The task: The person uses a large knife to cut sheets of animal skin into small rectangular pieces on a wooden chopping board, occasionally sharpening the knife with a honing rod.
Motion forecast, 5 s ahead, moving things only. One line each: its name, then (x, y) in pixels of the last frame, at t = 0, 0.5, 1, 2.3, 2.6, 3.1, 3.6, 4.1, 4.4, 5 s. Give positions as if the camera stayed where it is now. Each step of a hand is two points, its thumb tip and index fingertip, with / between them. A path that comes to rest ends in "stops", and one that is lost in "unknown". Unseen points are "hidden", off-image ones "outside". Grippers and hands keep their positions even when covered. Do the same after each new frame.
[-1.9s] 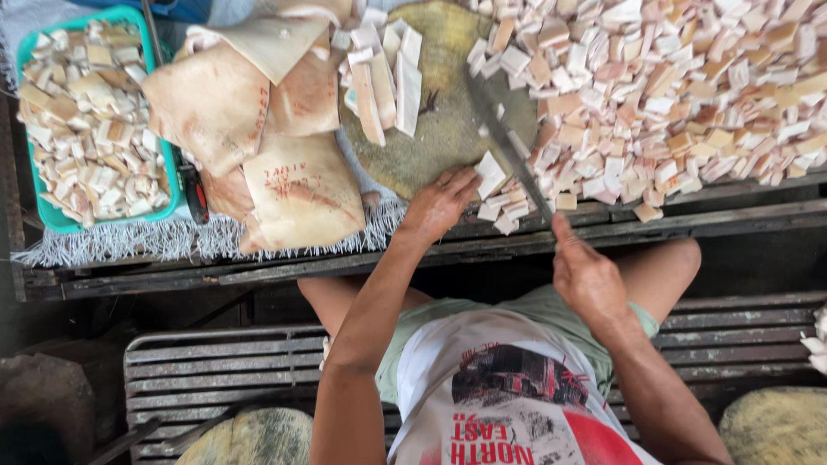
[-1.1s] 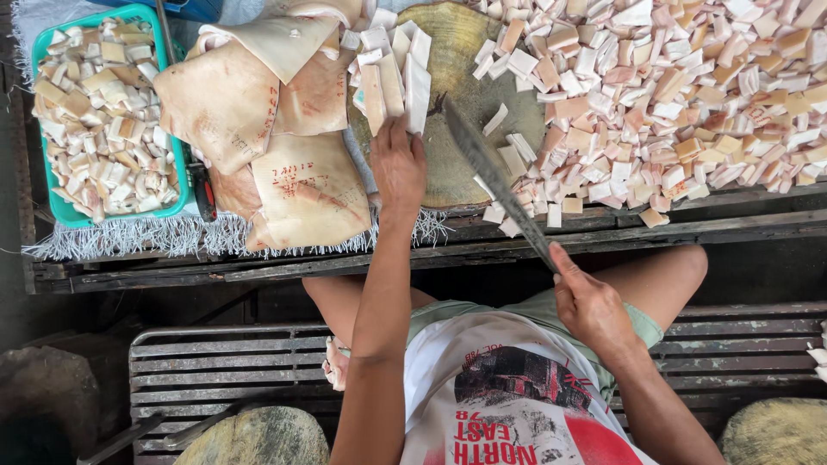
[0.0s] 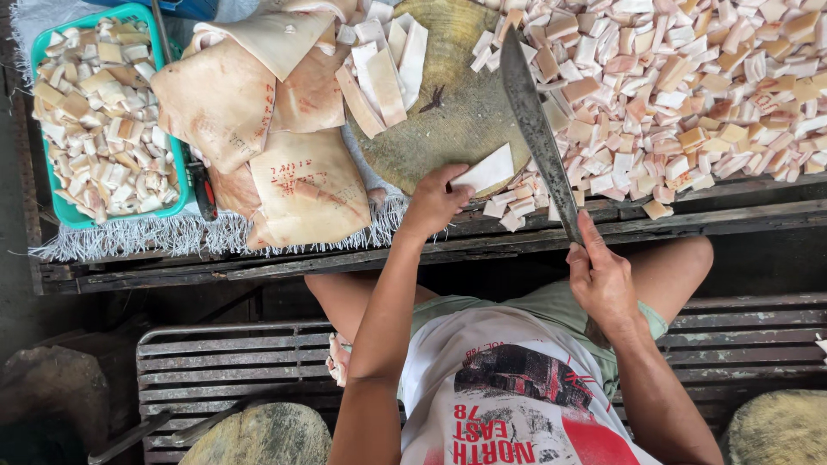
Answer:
large knife: (541, 139) (509, 156) (502, 154) (484, 175) (521, 131) (535, 102) (593, 97) (575, 108) (496, 154) (507, 149)
cream skin strip: (386, 87) (386, 87) (386, 87) (386, 87) (384, 83) (453, 115) (487, 159) (486, 169) (484, 174) (490, 165)
left hand: (472, 191)/(467, 170) (463, 201)/(457, 175) (473, 197)/(467, 179) (409, 143)/(404, 137) (401, 116)/(371, 95) (449, 140)/(451, 122) (468, 194)/(471, 177) (471, 194)/(470, 178) (473, 195)/(473, 179) (469, 196)/(464, 182)
right hand: (581, 252)/(588, 209) (564, 256)/(563, 215) (559, 254)/(558, 214) (555, 274)/(552, 233) (568, 232)/(569, 194) (570, 219)/(579, 179) (606, 235)/(631, 201) (598, 247)/(615, 212) (554, 259)/(548, 217) (556, 261)/(560, 219)

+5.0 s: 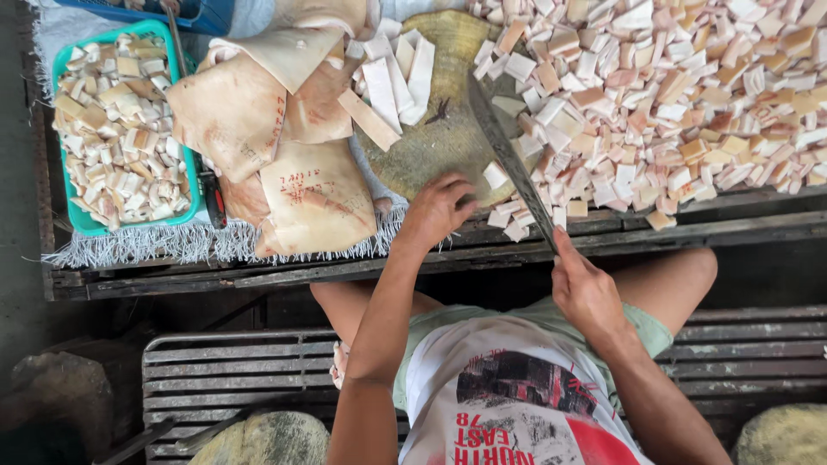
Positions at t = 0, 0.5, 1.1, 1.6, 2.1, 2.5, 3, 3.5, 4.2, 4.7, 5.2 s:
large knife: (512, 160) (515, 153) (538, 141) (510, 155) (507, 159) (568, 119) (530, 137) (483, 190) (544, 103) (537, 123) (554, 126)
long tan skin strip: (368, 120) (371, 112) (494, 182) (492, 182) (491, 182) (494, 181) (487, 186) hidden hidden hidden hidden
white skin strip: (380, 93) (380, 93) (380, 93) (380, 93) (380, 93) (380, 93) (380, 93) (380, 93) (386, 88) (491, 182) (491, 189)
left hand: (474, 205)/(469, 191) (403, 137)/(368, 123) (460, 192)/(473, 178) (451, 200)/(468, 188) (454, 197)/(472, 186) (455, 198)/(475, 186) (463, 200)/(470, 194) (411, 141)/(400, 135) (418, 125)/(381, 106) (468, 195)/(470, 170) (472, 216)/(468, 196)
right hand: (559, 271)/(562, 230) (562, 255)/(561, 219) (575, 249)/(581, 210) (569, 255)/(572, 218) (563, 258)/(566, 218) (579, 257)/(594, 226) (569, 272)/(574, 232) (553, 283)/(548, 245) (575, 212)/(581, 174) (573, 244)/(580, 205) (577, 258)/(586, 223)

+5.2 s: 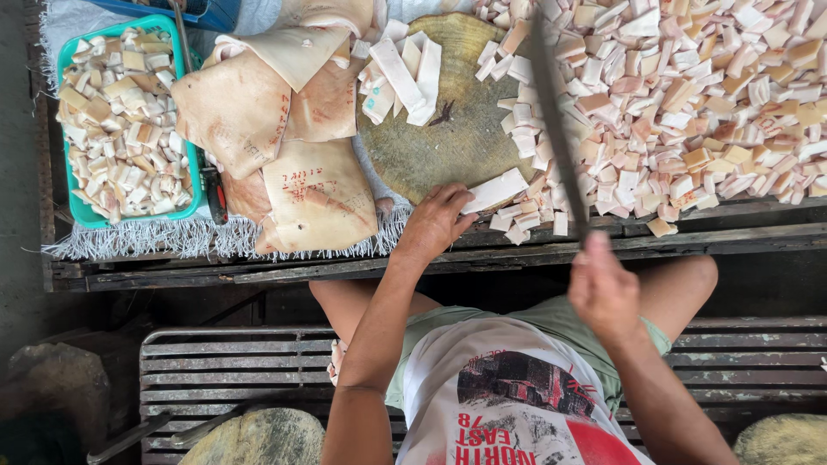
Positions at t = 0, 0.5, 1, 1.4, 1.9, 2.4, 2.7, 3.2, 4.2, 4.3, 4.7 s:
large knife: (557, 129) (519, 145) (496, 157) (561, 122) (491, 186) (522, 141) (529, 135) (585, 112) (568, 117) (514, 153) (569, 119)
white skin strip: (494, 191) (490, 188) (489, 186) (481, 190) (475, 192) hidden hidden hidden hidden hidden hidden
long pale pink skin strip: (398, 75) (398, 75) (398, 75) (398, 75) (398, 75) (394, 63) (459, 98) (478, 180) stops
left hand: (474, 218)/(470, 198) (473, 214)/(472, 199) (479, 211)/(474, 197) (479, 214)/(467, 201) (413, 152)/(411, 149) (420, 96)/(393, 84) (441, 118)/(436, 108) (463, 210)/(452, 177) (464, 208)/(456, 189) stops
right hand: (579, 261)/(589, 226) (561, 262)/(561, 225) (551, 264)/(550, 227) (570, 269)/(587, 241) (554, 288)/(552, 247) (571, 233)/(570, 196) (575, 237)/(577, 199) (605, 254)/(627, 220) (591, 270)/(609, 233) (559, 268)/(565, 235) (580, 267)/(601, 234)

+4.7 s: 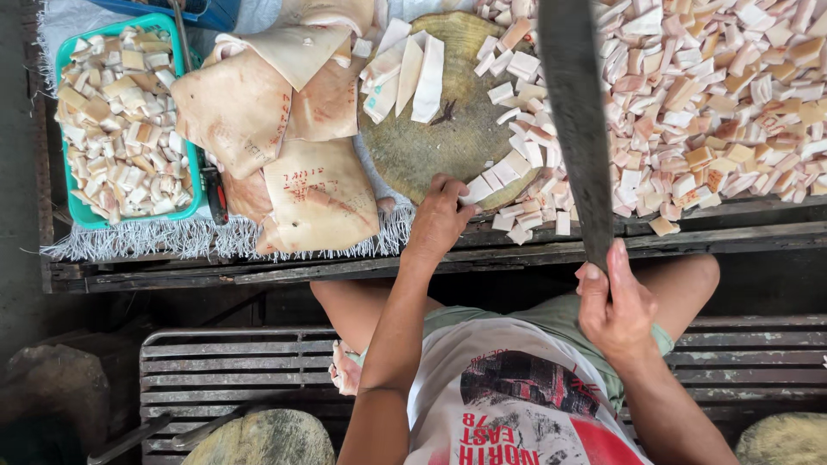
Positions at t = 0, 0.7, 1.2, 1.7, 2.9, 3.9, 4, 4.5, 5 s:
large knife: (580, 123) (491, 217) (525, 140) (533, 144) (595, 121) (569, 120) (489, 168) (478, 182) (486, 192)
long pale pink skin strip: (483, 186) (500, 179) hidden hidden hidden hidden hidden hidden hidden
tapered white skin strip: (428, 79) (428, 79) (462, 68) (461, 175) (489, 189) (482, 185) (482, 189) (475, 189) hidden
left hand: (474, 210)/(462, 192) (409, 135)/(398, 130) (457, 98)/(446, 83) (444, 189)/(441, 168) (467, 216)/(466, 195) (469, 209)/(469, 198) (468, 211)/(469, 200) (462, 205)/(459, 199) (406, 121)/(391, 100)
right hand: (587, 271)/(609, 239) (554, 299)/(551, 262) (573, 235)/(574, 200) (576, 253)/(577, 214) (605, 262)/(628, 228) (579, 260)/(598, 233) (549, 266)/(545, 231) (547, 273)/(541, 232) (553, 276)/(546, 238)

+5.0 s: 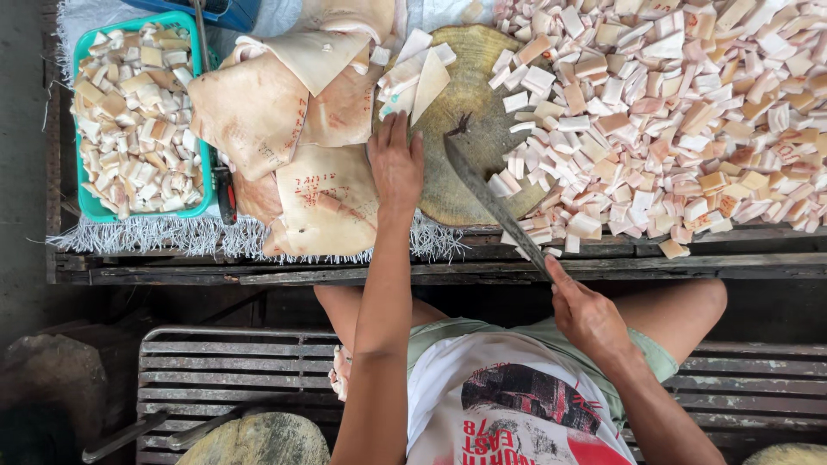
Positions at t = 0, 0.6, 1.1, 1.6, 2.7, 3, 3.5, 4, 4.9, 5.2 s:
large knife: (494, 207) (536, 155) (616, 141) (564, 142) (480, 215) (529, 159) (542, 157) (588, 134) (576, 144) (514, 172)
triangular cream skin strip: (430, 83) (481, 146) (488, 195) (484, 196) hidden hidden hidden hidden hidden hidden
narrow pale skin strip: (402, 74) (402, 74) (402, 74) (402, 74) (402, 74) (434, 57) (492, 161) (496, 204) (487, 205) (484, 207)
left hand: (418, 134)/(403, 113) (454, 154)/(463, 148) (461, 211)/(466, 197) (466, 210)/(465, 203) (394, 132)/(385, 110) (419, 100)/(407, 60) (465, 178)/(471, 153) (464, 231)/(467, 203) (453, 228)/(466, 211) (455, 227)/(466, 214)
right hand: (557, 293)/(552, 255) (573, 259)/(578, 223) (611, 278)/(642, 247) (596, 283)/(610, 248) (551, 305)/(544, 269) (583, 251)/(579, 216) (585, 267)/(589, 229) (593, 271)/(616, 243) (587, 282)/(611, 249) (570, 286)/(569, 244)

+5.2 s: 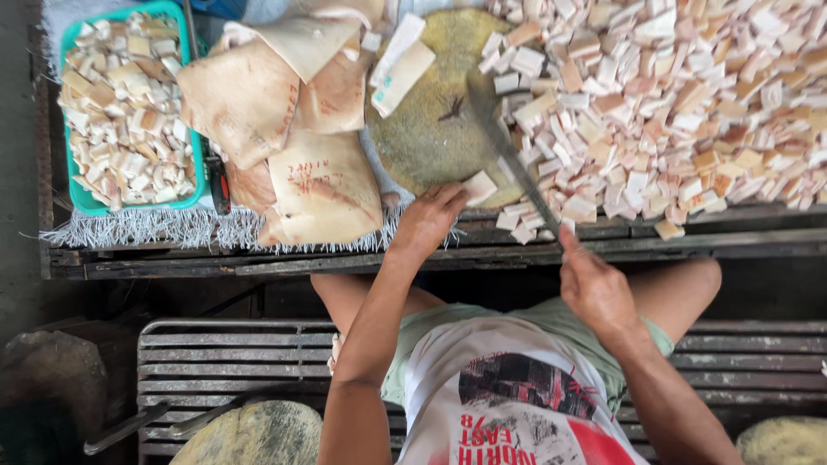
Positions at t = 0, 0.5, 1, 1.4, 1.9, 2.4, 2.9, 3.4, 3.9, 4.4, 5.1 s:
large knife: (509, 155) (499, 159) (496, 162) (493, 175) (511, 134) (546, 117) (523, 140) (531, 135) (536, 124) (533, 127) (472, 205)
skin strip with teal stamp: (404, 79) (404, 79) (404, 79) (404, 79) (428, 72) (479, 187) (471, 191) (477, 191) (476, 185) stops
left hand: (450, 213)/(462, 199) (452, 206)/(464, 193) (460, 208)/(458, 198) (387, 113)/(372, 94) (411, 101)/(408, 93) (459, 216)/(457, 197) (456, 215)/(449, 188) (465, 204)/(458, 175) (473, 202)/(459, 173) (469, 213)/(458, 194) (384, 135)/(374, 125)
right hand: (567, 269)/(566, 226) (561, 267)/(559, 231) (554, 270)/(554, 232) (563, 262)/(557, 223) (567, 223)/(563, 188) (590, 248)/(603, 206) (576, 268)/(584, 231) (580, 263)/(592, 226) (579, 266)/(592, 227) (579, 270)/(591, 235) (555, 282)/(545, 247)

